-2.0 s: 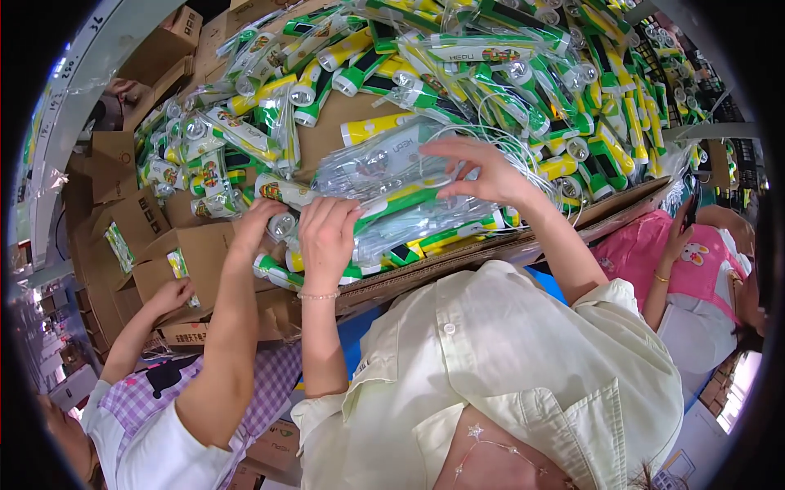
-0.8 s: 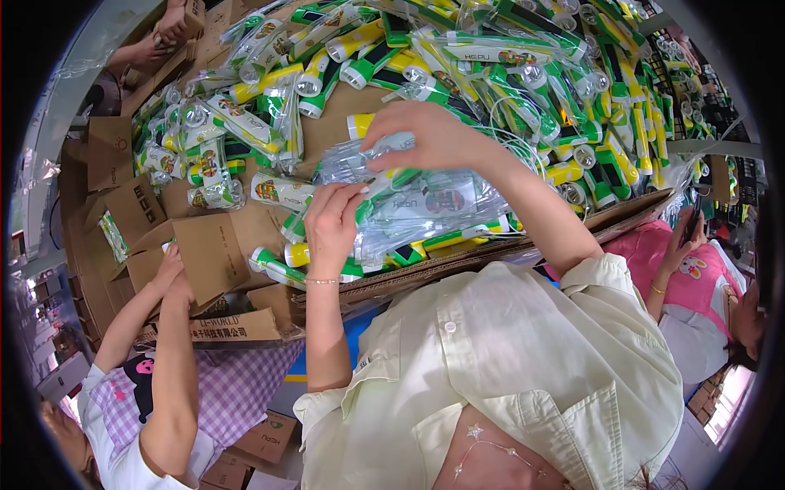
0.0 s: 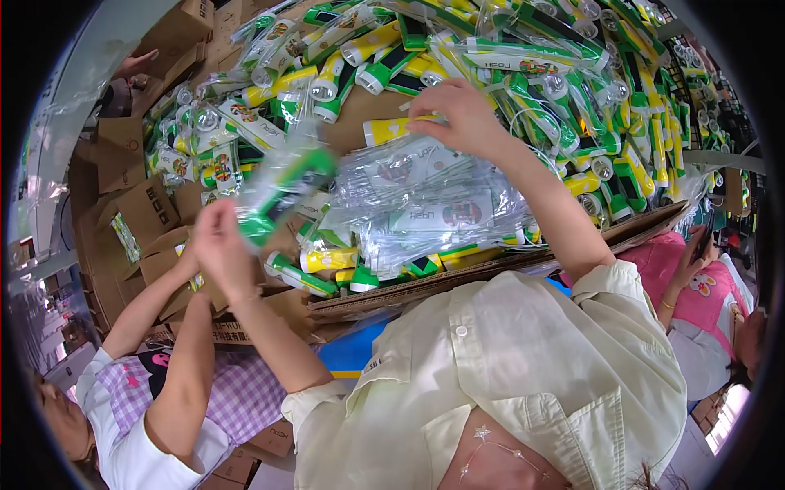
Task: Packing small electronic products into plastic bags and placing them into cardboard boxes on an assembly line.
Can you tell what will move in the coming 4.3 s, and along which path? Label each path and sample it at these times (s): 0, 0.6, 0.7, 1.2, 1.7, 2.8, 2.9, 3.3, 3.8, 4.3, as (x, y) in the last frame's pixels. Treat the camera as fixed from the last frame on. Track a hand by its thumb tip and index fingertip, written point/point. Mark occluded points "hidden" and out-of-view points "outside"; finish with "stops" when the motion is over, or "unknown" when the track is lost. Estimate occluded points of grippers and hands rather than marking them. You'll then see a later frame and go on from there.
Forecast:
green and yellow flashlight: (288, 196) (247, 176) hidden hidden hidden hidden hidden hidden hidden hidden
clear printed plastic bag: (282, 192) (245, 173) hidden hidden hidden hidden hidden hidden hidden hidden
green and yellow flashlight: (328, 77) (328, 77) (328, 77) (328, 77) (328, 77) (328, 77) (330, 78) (327, 45) (391, 203) (417, 208)
clear printed plastic bag: hidden hidden (390, 161) (394, 155) (423, 222) (393, 208) (412, 209) (408, 199) (410, 219) (425, 204)
left hand: (231, 206)/(231, 205) (221, 161)/(216, 154) (262, 141)/(258, 132) (378, 153)/(377, 137) (413, 206)/(411, 200) (332, 233)/(324, 239) (344, 229)/(338, 231) (348, 221)/(347, 226) (365, 214)/(364, 201) (367, 219)/(363, 212)
right hand: (415, 131)/(418, 123) (407, 146)/(407, 129) (413, 149)/(416, 130) (411, 150)/(411, 145) (429, 205)/(427, 202) (380, 105)/(374, 95) (357, 78)/(338, 68) (334, 84)/(330, 60) (414, 209)/(386, 188) (462, 175)/(446, 165)

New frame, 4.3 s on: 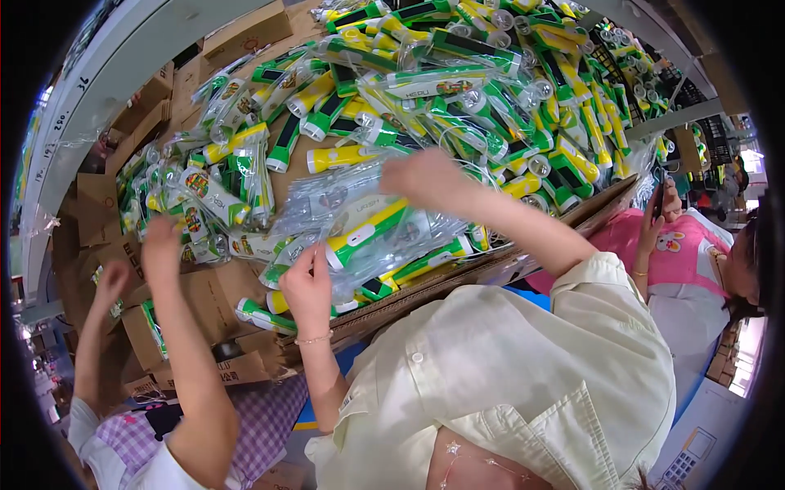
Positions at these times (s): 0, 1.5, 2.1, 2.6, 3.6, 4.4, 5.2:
green and yellow flashlight: (365, 233) (360, 234) (343, 241) (280, 224) hidden (198, 227) (198, 227)
clear printed plastic bag: (374, 230) (364, 235) (328, 242) (270, 226) hidden hidden hidden
clear printed plastic bag: hidden hidden hidden hidden (339, 200) (367, 247) (323, 232)
left hand: (321, 247)/(318, 242) (338, 251)/(333, 235) (322, 256)/(322, 251) (200, 258)/(203, 256) (292, 176)/(285, 152) (365, 241)/(361, 237) (279, 278)/(272, 279)
right hand: (404, 198)/(388, 191) (383, 223)/(364, 222) (328, 236)/(323, 223) (335, 180)/(334, 170) (347, 177)/(348, 173) (379, 234)/(372, 231) (349, 173)/(354, 174)

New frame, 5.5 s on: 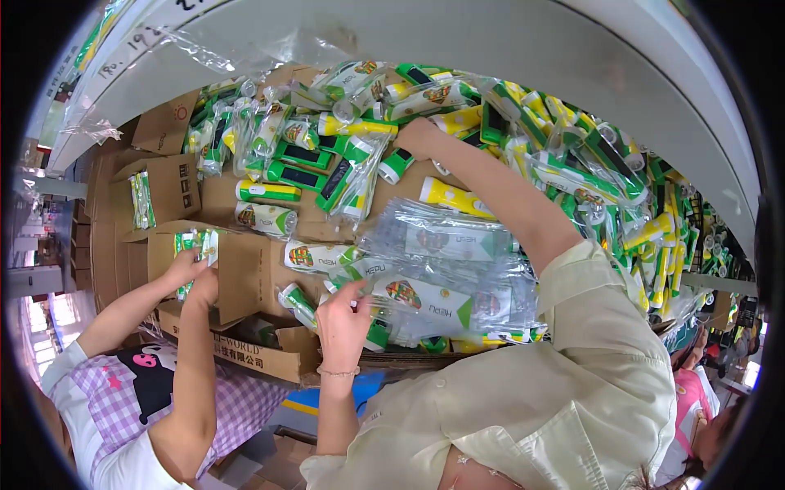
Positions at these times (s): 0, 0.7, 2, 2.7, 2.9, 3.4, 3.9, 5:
green and yellow flashlight: (401, 159) (458, 311) (455, 283) (440, 273) (435, 267) (429, 264) (439, 256) (167, 171)
clear printed plastic bag: (420, 298) (438, 249) (456, 278) (441, 268) (435, 262) (423, 254) (431, 256) (166, 174)
left hand: (366, 295)/(362, 290) (386, 274)/(382, 279) (409, 278)/(399, 275) (411, 271)/(404, 267) (405, 279)/(406, 269) (407, 284)/(419, 270) (405, 275)/(406, 271) (189, 140)/(165, 145)
right hand: (419, 152)/(406, 147) (450, 312)/(433, 283) (578, 234)/(571, 229) (474, 255)/(470, 250) (472, 253)/(471, 250) (435, 257)/(428, 244) (419, 279)/(418, 269) (359, 173)/(395, 142)

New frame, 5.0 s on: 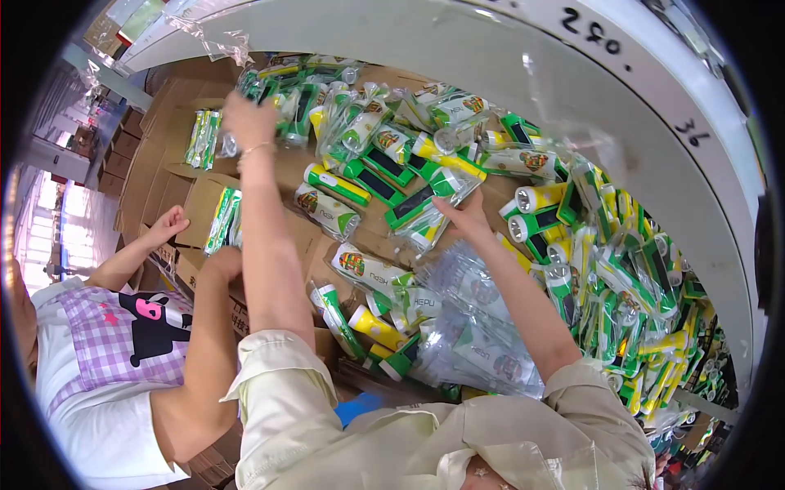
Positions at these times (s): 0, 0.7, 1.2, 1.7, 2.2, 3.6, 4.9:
green and yellow flashlight: (336, 185) (336, 185) (331, 179) (351, 183) (376, 168) (587, 323) hidden
green and yellow flashlight: (239, 122) (262, 106) (265, 159) (265, 159) (265, 159) hidden hidden
clear printed plastic bag: (237, 125) (261, 104) (263, 160) (263, 160) (263, 160) hidden hidden
bunch of bagged flashlights: (427, 211) (415, 211) (408, 231) (408, 231) (408, 231) (408, 231) hidden
bunch of yellow and green flashlights: (449, 159) (449, 159) (449, 159) (438, 170) (424, 168) (601, 364) hidden
left hand: (274, 101)/(247, 95) (290, 116)/(250, 122) (361, 167)/(336, 187) (374, 177)/(364, 176) (380, 161)/(385, 159) (590, 340)/(584, 310) (465, 201)/(473, 180)
right hand: (434, 204)/(473, 184) (419, 214)/(446, 182) (382, 175)/(409, 150) (441, 177)/(444, 151) (413, 160)/(416, 137) (600, 340)/(628, 310) (614, 341)/(640, 327)

